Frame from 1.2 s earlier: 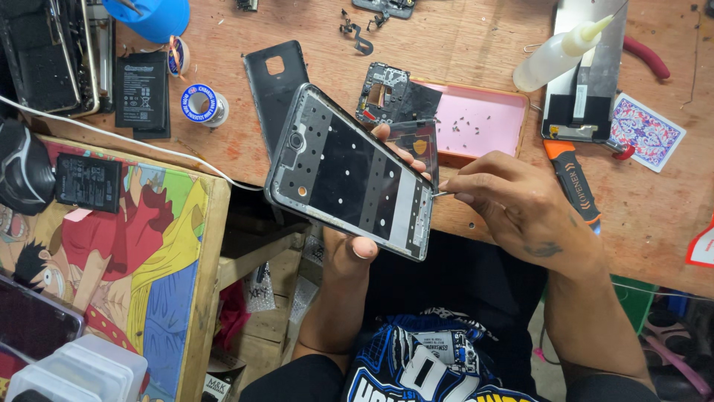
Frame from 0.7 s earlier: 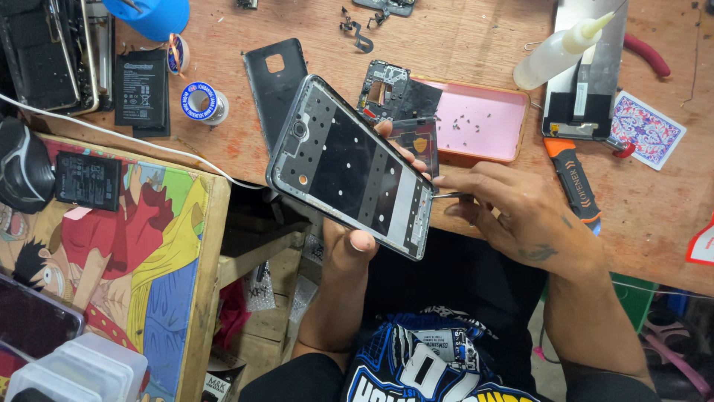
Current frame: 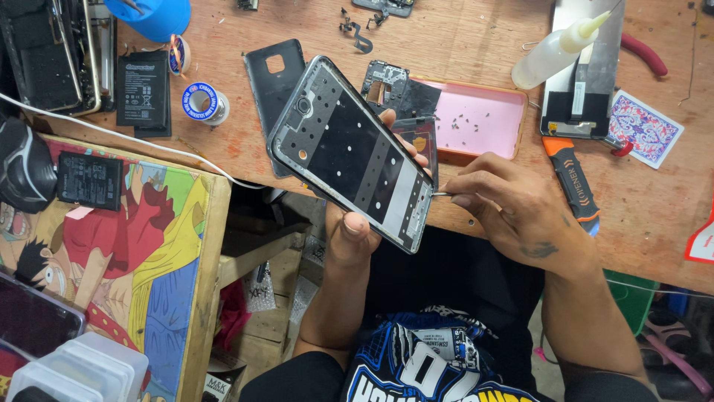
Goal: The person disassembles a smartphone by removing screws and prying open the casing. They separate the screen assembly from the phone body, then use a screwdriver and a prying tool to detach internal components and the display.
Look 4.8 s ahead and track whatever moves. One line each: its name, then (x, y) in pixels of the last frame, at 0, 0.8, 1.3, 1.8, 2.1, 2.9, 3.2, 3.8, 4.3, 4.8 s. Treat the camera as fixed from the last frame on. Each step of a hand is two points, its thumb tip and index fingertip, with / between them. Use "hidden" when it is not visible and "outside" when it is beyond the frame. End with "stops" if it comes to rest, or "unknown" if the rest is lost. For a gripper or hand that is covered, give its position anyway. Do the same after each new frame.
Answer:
smartphone body without screen: (353, 155) (357, 152) (361, 150) (367, 159) (367, 164) (406, 166) (409, 162) (418, 150) (423, 138) (426, 137)
thin metal prying tool: (448, 194) (459, 195) (478, 193) hidden hidden (433, 180) (445, 180) (455, 166) (480, 149) (512, 140)
left hand: (358, 224)/(383, 116) (359, 221)/(375, 115) (327, 168)/(388, 123) (333, 169)/(392, 132) (333, 174)/(393, 138) (395, 181)/(425, 155) (380, 169)/(434, 150) (373, 154)/(445, 146) (378, 140)/(454, 130) (385, 139)/(454, 134)
right hand: (462, 199)/(449, 187) (459, 204)/(458, 186) (471, 192)/(466, 182) (472, 201)/(472, 182) (478, 212)/(457, 179) (451, 192)/(439, 174) (467, 188)/(450, 172) (464, 174)/(454, 156) (486, 158)/(484, 144) (524, 147)/(522, 139)

